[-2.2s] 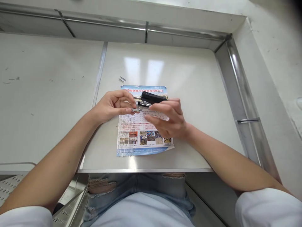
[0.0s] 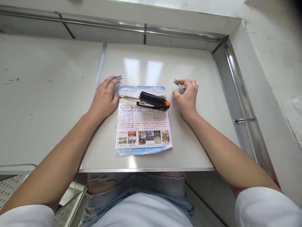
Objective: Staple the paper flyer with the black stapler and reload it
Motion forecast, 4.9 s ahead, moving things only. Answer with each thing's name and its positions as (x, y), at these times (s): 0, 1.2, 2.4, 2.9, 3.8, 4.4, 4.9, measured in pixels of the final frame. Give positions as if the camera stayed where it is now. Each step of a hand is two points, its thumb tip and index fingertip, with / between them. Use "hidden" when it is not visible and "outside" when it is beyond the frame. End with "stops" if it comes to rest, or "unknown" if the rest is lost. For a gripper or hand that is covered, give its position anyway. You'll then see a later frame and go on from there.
silver staple strip: (118, 78) (112, 89) (120, 88) (124, 97) hidden hidden hidden
left hand: (121, 92)/(123, 82) (119, 89)/(117, 89) (126, 93)/(126, 86) (130, 100)/(128, 96) (135, 104)/(135, 102) (136, 103)/(136, 104) (137, 106)/(139, 105)
right hand: (176, 91)/(176, 83) (160, 94)/(159, 93) (152, 105)/(149, 96) (152, 106)/(149, 98) (150, 110)/(147, 101) stops

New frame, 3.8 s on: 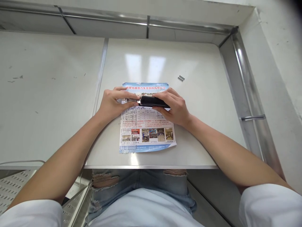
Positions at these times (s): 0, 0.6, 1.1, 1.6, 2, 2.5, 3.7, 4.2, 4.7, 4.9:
black stapler with orange button: (154, 102) (155, 100) (155, 100) (160, 98) (164, 97) (155, 112) (180, 83) (171, 89) (167, 90) (167, 91)
printed paper flyer: (147, 118) (147, 118) (147, 118) (147, 118) (147, 118) (147, 118) (142, 116) (142, 118) stops
left hand: (138, 102)/(138, 100) (139, 101)/(139, 101) (141, 103)/(142, 103) (139, 101)/(143, 101) (136, 99)/(138, 101) (144, 118)/(135, 108) (134, 103)/(139, 101) (137, 103)/(141, 103) stops
right hand: (154, 108)/(151, 98) (154, 107)/(152, 97) (154, 107)/(151, 98) (158, 103)/(157, 93) (163, 102)/(162, 93) (152, 120)/(152, 110) (183, 84)/(179, 76) (172, 91)/(164, 83) (172, 94)/(158, 85) (169, 97)/(157, 88)

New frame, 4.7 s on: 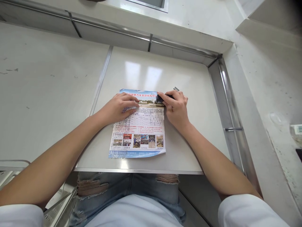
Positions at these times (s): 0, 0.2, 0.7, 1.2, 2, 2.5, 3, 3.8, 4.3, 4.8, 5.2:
black stapler with orange button: (163, 99) (163, 99) (163, 98) (174, 90) (160, 105) (176, 108) (179, 109) (177, 110) (161, 111) (131, 105) (128, 103)
printed paper flyer: (138, 123) (138, 123) (139, 123) (139, 123) (146, 125) (166, 128) (167, 127) (163, 126) (146, 128) (120, 128) (119, 128)
left hand: (136, 110)/(140, 110) (136, 110)/(140, 110) (135, 110)/(139, 109) (137, 109)/(140, 110) (133, 101)/(125, 114) stops
right hand: (168, 103)/(156, 94) (165, 105)/(155, 96) (165, 105)/(156, 94) (176, 97)/(176, 88) (161, 114)/(158, 107) (177, 118)/(176, 111) (186, 89)/(185, 94) (171, 98)/(168, 88) (153, 100)/(145, 91) (122, 87)/(118, 81) (127, 112)/(121, 100)

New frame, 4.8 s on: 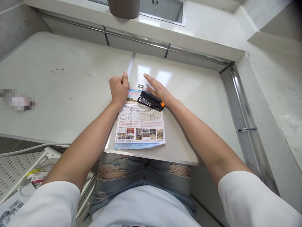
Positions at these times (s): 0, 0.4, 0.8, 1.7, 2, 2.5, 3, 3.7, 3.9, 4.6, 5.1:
black stapler with orange button: (151, 101) (149, 99) (163, 102) (180, 98) (180, 98) (180, 98) (180, 98) (180, 98) (180, 98) (177, 102) (172, 106)
printed paper flyer: (141, 120) (141, 119) (154, 121) (172, 115) (172, 115) (172, 115) (172, 115) (172, 115) (172, 115) (170, 117) (171, 118)
left hand: (129, 71)/(133, 86) (132, 71)/(134, 87) (145, 86)/(135, 98) (156, 140)/(169, 139) (150, 137)/(168, 141) (160, 142)/(167, 139) (160, 145)/(169, 140) (162, 142)/(170, 138) (172, 136)/(169, 133) (156, 108)/(159, 104) (157, 109)/(159, 104)
right hand: (147, 85)/(141, 80) (149, 106)/(144, 96) (162, 109)/(158, 99) (178, 105)/(178, 96) (178, 105)/(178, 96) (178, 105)/(178, 97) (178, 105)/(178, 96) (178, 105)/(177, 96) (177, 105)/(178, 97) (175, 106)/(172, 95) (172, 109)/(168, 99)

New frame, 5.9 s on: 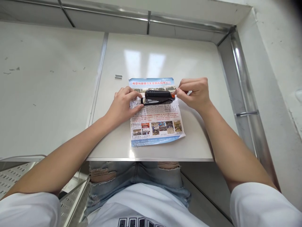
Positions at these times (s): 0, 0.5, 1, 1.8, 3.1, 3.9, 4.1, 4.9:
silver staple strip: hidden hidden hidden hidden hidden (142, 106) (152, 98) (186, 73)
left hand: (141, 105)/(142, 100) (142, 105)/(141, 99) (142, 102)/(141, 100) (141, 85)/(142, 89) (132, 84)/(131, 88) (151, 112)/(146, 107) (152, 128)/(151, 123) (139, 94)/(139, 104)
right hand: (173, 90)/(183, 98) (171, 93)/(187, 97) (156, 104)/(159, 96) (159, 99)/(159, 90) (159, 102)/(160, 97) (153, 107)/(154, 93) (145, 129)/(140, 121) (179, 79)/(183, 71)

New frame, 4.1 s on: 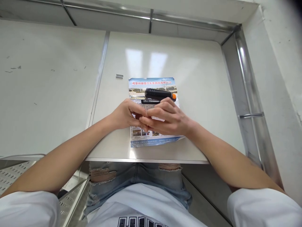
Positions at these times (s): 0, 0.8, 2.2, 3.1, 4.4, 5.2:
silver staple strip: (119, 76) (119, 76) (128, 84) hidden hidden hidden
silver staple strip: (153, 98) (188, 72) (197, 77) stops
left hand: (153, 129)/(151, 123) (140, 94)/(139, 104) (127, 85)/(133, 83) (136, 95)/(144, 89) (139, 98)/(141, 99) (140, 99)/(142, 98)
right hand: (145, 130)/(140, 121) (181, 79)/(185, 70) (158, 100)/(156, 90) (157, 101)/(154, 93) stops

